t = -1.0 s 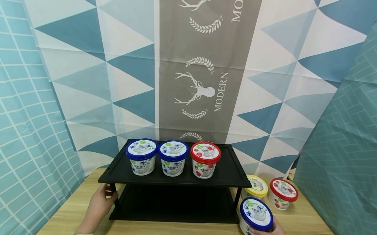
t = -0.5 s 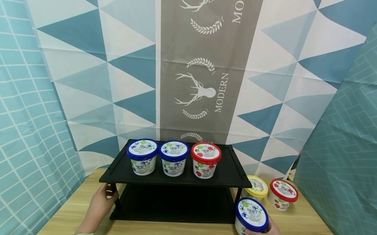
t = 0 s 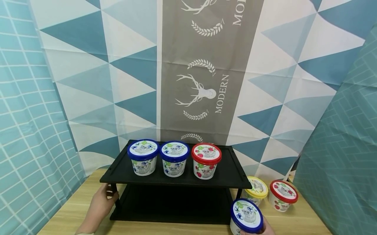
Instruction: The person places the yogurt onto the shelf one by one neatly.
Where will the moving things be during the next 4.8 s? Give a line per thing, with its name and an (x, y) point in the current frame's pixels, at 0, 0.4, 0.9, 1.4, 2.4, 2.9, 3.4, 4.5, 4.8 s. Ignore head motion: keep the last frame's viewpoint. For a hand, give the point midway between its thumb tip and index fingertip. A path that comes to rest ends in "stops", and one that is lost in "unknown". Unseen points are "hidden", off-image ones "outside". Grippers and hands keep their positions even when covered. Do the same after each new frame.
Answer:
blue-lidded yogurt cup: (246, 219) (243, 220) (240, 217) (235, 215) (224, 212) (221, 212) (216, 209) (207, 207) (205, 206)
right hand: (246, 222) (243, 222) (239, 220) (234, 217) (223, 215) (219, 215) (214, 211) (206, 208) (204, 207)

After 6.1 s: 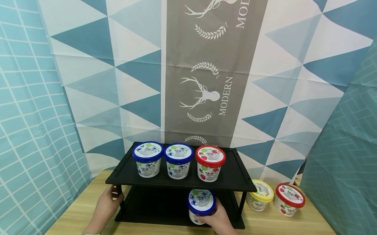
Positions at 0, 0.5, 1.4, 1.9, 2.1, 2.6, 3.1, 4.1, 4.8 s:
blue-lidded yogurt cup: (201, 206) (197, 205) (191, 203) (186, 201) (183, 201) (178, 200) (172, 200) (163, 199) (154, 198)
right hand: (200, 206) (197, 205) (190, 202) (184, 199) (182, 199) (176, 198) (170, 198) (161, 197) (152, 195)

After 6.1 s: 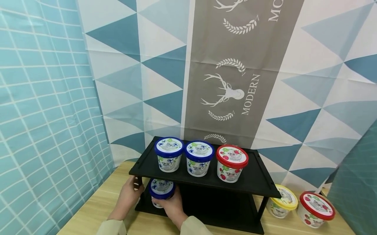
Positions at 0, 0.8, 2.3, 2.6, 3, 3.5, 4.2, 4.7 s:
right hand: (159, 191) (157, 191) (170, 194) (179, 194) (186, 195) (194, 193) (207, 195) (217, 198)

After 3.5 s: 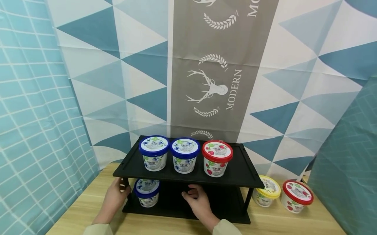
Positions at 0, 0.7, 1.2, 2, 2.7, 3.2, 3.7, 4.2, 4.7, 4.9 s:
right hand: (182, 191) (195, 192) (205, 193) (219, 196) (248, 197) (272, 201) (279, 205) (275, 203) (274, 198) (274, 198)

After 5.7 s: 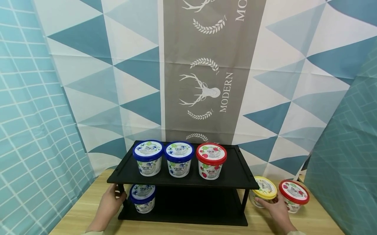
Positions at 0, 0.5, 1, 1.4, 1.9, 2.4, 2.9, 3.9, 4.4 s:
yellow-lidded yogurt cup: (263, 192) (264, 192) (264, 192) (266, 193) (272, 196) (276, 200) (277, 202) (276, 204) (272, 206)
right hand: (264, 194) (262, 193) (262, 192) (264, 195) (273, 199) (276, 205) (277, 206) (275, 208) (272, 210)

